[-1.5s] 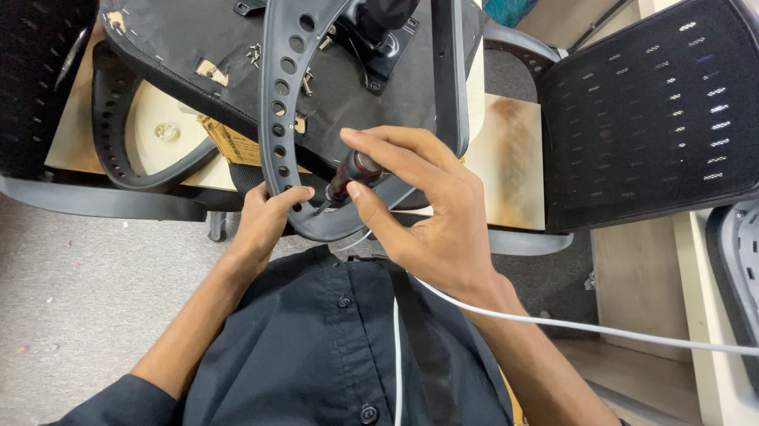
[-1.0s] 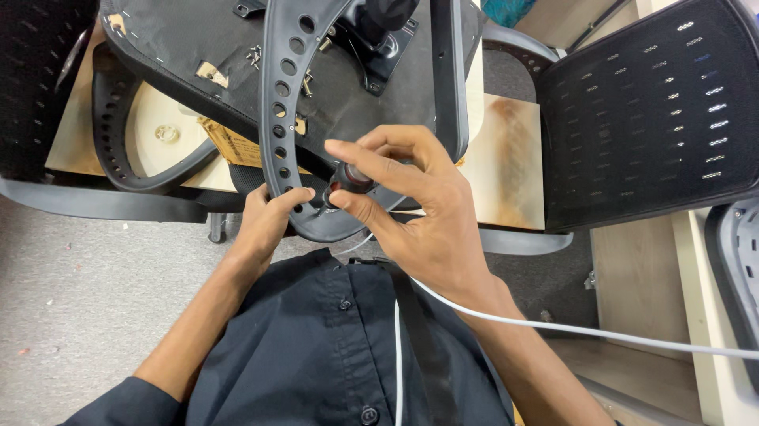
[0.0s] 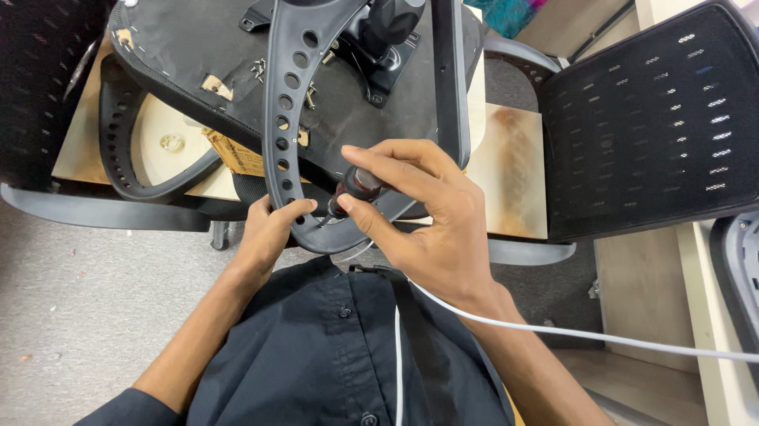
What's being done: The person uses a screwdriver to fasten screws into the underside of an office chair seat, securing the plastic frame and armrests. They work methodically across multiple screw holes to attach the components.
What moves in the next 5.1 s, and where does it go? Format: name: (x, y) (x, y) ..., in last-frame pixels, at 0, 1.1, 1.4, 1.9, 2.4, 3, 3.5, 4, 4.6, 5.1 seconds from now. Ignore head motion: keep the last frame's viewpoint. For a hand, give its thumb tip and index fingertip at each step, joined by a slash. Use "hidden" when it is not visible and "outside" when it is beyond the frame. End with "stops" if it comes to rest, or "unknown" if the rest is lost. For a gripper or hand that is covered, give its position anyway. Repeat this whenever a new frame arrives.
red and black screwdriver: (347, 193) (355, 201) (362, 202) (392, 185) (411, 167) (417, 167) (427, 157) (430, 153) (391, 128) (365, 128)
small metal screw: hidden hidden (317, 227) (319, 212) (306, 192) (286, 177) (231, 102) hidden hidden hidden
left hand: (309, 204)/(306, 207) (308, 204)/(305, 205) (311, 202)/(306, 205) (283, 191)/(244, 165) (307, 206)/(294, 166) (277, 174)/(280, 158) (252, 109)/(241, 92) (263, 88)/(246, 61) (248, 108)/(277, 127) (313, 165)/(294, 141)
right hand: (350, 206)/(352, 154) (359, 215)/(358, 158) (366, 209)/(374, 149) (417, 177)/(444, 122) (463, 152)/(485, 114) (467, 152)/(488, 118) (476, 141)/(499, 108) (476, 138)/(499, 107) (412, 122)/(437, 90) (377, 123)/(402, 82)

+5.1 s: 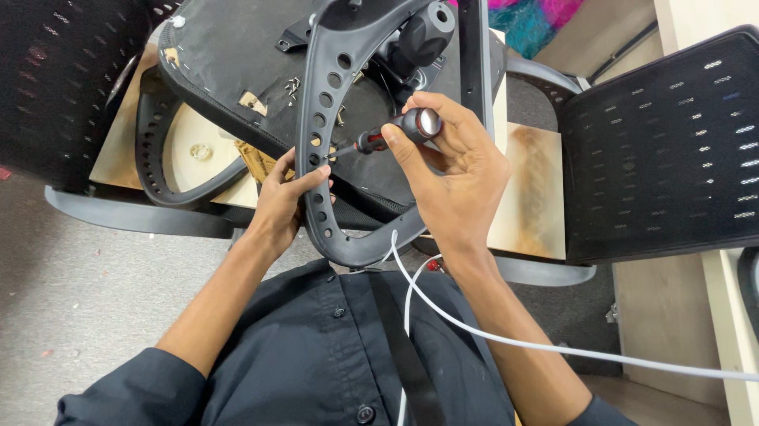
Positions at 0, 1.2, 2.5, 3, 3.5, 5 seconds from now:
red and black screwdriver: (378, 140) (371, 129) (369, 125) (376, 129) (383, 119) (373, 122)
right hand: (390, 136)/(415, 97) (383, 132)/(386, 81) (384, 125)/(405, 66) (389, 113)/(412, 83) (406, 118)/(434, 68) (388, 115)/(416, 56)

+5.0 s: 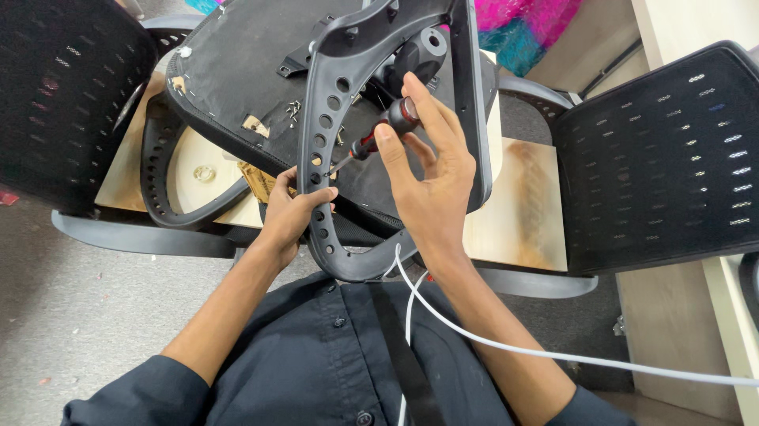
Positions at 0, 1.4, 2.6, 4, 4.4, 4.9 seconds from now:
red and black screwdriver: (370, 142) (373, 144) (374, 145) (415, 185) (371, 161) (346, 174)
right hand: (384, 136)/(409, 82) (386, 135)/(407, 87) (394, 141)/(412, 88) (438, 116)/(441, 102) (348, 158)/(347, 156) (330, 174)/(335, 170)

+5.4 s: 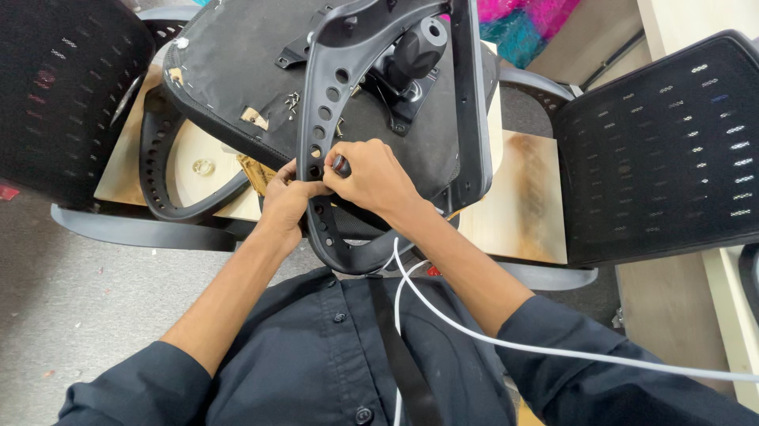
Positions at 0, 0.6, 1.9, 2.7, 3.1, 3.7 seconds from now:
red and black screwdriver: (340, 167) (341, 162) (364, 153) (399, 128) (373, 132) (369, 135)
right hand: (328, 167)/(331, 161) (326, 172)/(333, 164) (350, 161)/(346, 133) (421, 103)/(427, 88) (385, 104)/(388, 89) (377, 108)/(384, 91)

